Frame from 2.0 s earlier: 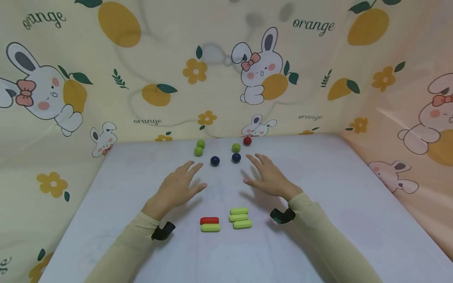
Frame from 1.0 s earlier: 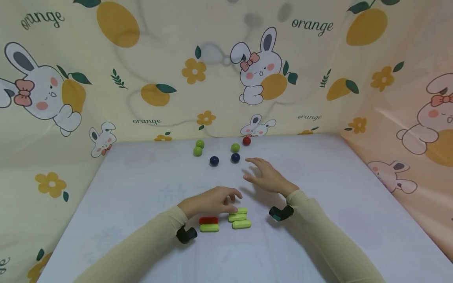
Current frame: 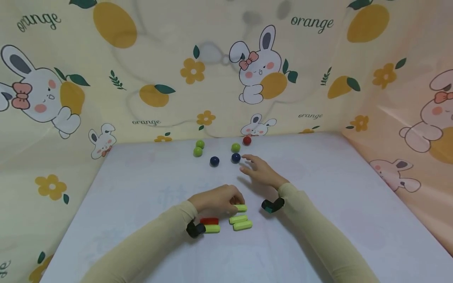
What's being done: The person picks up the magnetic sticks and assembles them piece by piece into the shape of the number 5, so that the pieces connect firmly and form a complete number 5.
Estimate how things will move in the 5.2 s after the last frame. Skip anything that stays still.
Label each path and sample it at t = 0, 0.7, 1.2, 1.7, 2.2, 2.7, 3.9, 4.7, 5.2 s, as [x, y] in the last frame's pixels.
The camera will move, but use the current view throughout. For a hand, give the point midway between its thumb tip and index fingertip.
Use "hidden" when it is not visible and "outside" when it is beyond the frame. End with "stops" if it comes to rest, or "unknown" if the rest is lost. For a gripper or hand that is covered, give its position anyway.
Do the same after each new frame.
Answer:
light green magnetic stick: [239, 208] [216, 182] [216, 179] stops
dark blue magnetic ball: [236, 158] [237, 161] [238, 171] [232, 178] stops
left hand: [245, 208] [222, 182] [221, 179] [221, 180] [222, 181] [219, 176] [199, 150] [204, 155] [202, 157]
right hand: [245, 162] [239, 162] [239, 171] [235, 177] [232, 180] [233, 178] stops

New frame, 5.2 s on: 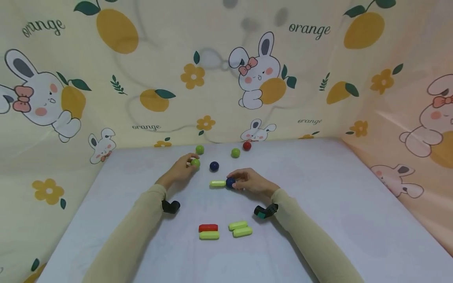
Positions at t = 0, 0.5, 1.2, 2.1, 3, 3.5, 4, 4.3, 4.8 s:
green magnetic ball: [195, 164] [202, 175] [206, 180] stops
left hand: [202, 162] [208, 173] [210, 178] [210, 178] [206, 168] [211, 187] [216, 221] [216, 228] [212, 224]

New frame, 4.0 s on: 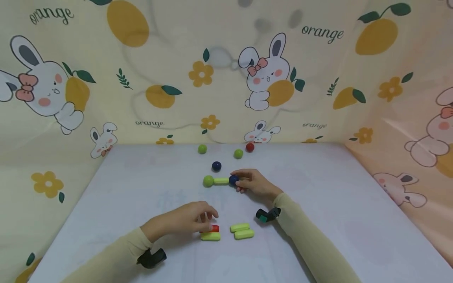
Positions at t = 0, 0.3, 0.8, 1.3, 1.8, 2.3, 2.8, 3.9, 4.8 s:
red magnetic stick: [212, 228] [211, 228] [210, 226] [213, 203] [213, 198] [208, 194] stops
left hand: [219, 222] [219, 229] [215, 226] [219, 205] [218, 196] [214, 191] stops

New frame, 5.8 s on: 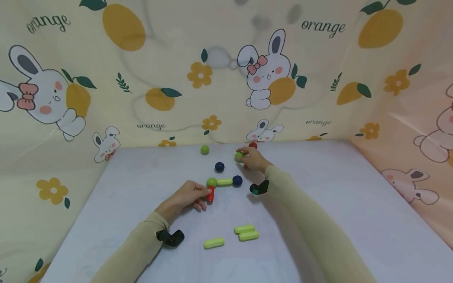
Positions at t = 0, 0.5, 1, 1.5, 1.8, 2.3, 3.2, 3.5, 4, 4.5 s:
green magnetic ball: [239, 156] [237, 157] [233, 164] [225, 172] [220, 183] [213, 202] [210, 206] [211, 204] stops
right hand: [241, 155] [240, 156] [236, 163] [227, 171] [222, 183] [216, 199] [216, 204] [216, 203] [217, 203] [228, 205]

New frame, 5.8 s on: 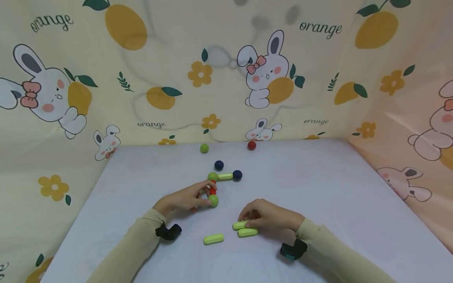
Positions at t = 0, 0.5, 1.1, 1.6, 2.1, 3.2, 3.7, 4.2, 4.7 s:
light green magnetic stick: [241, 225] [237, 216] [231, 203] [229, 200] stops
right hand: [246, 224] [242, 215] [237, 202] [235, 200] [232, 198] [232, 197] [233, 198] [233, 198] [235, 192]

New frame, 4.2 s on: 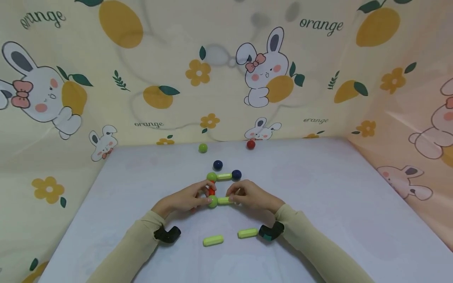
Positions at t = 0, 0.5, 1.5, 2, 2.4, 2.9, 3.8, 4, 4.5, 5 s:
red magnetic ball: [251, 145] [251, 145] [251, 145] [251, 145] [251, 145] [251, 145] [257, 153] [258, 155] [257, 167] [250, 178]
right hand: [232, 198] [235, 193] [247, 179] [254, 171] [261, 155] [256, 144] [260, 153] [260, 156] [260, 168] [253, 180]

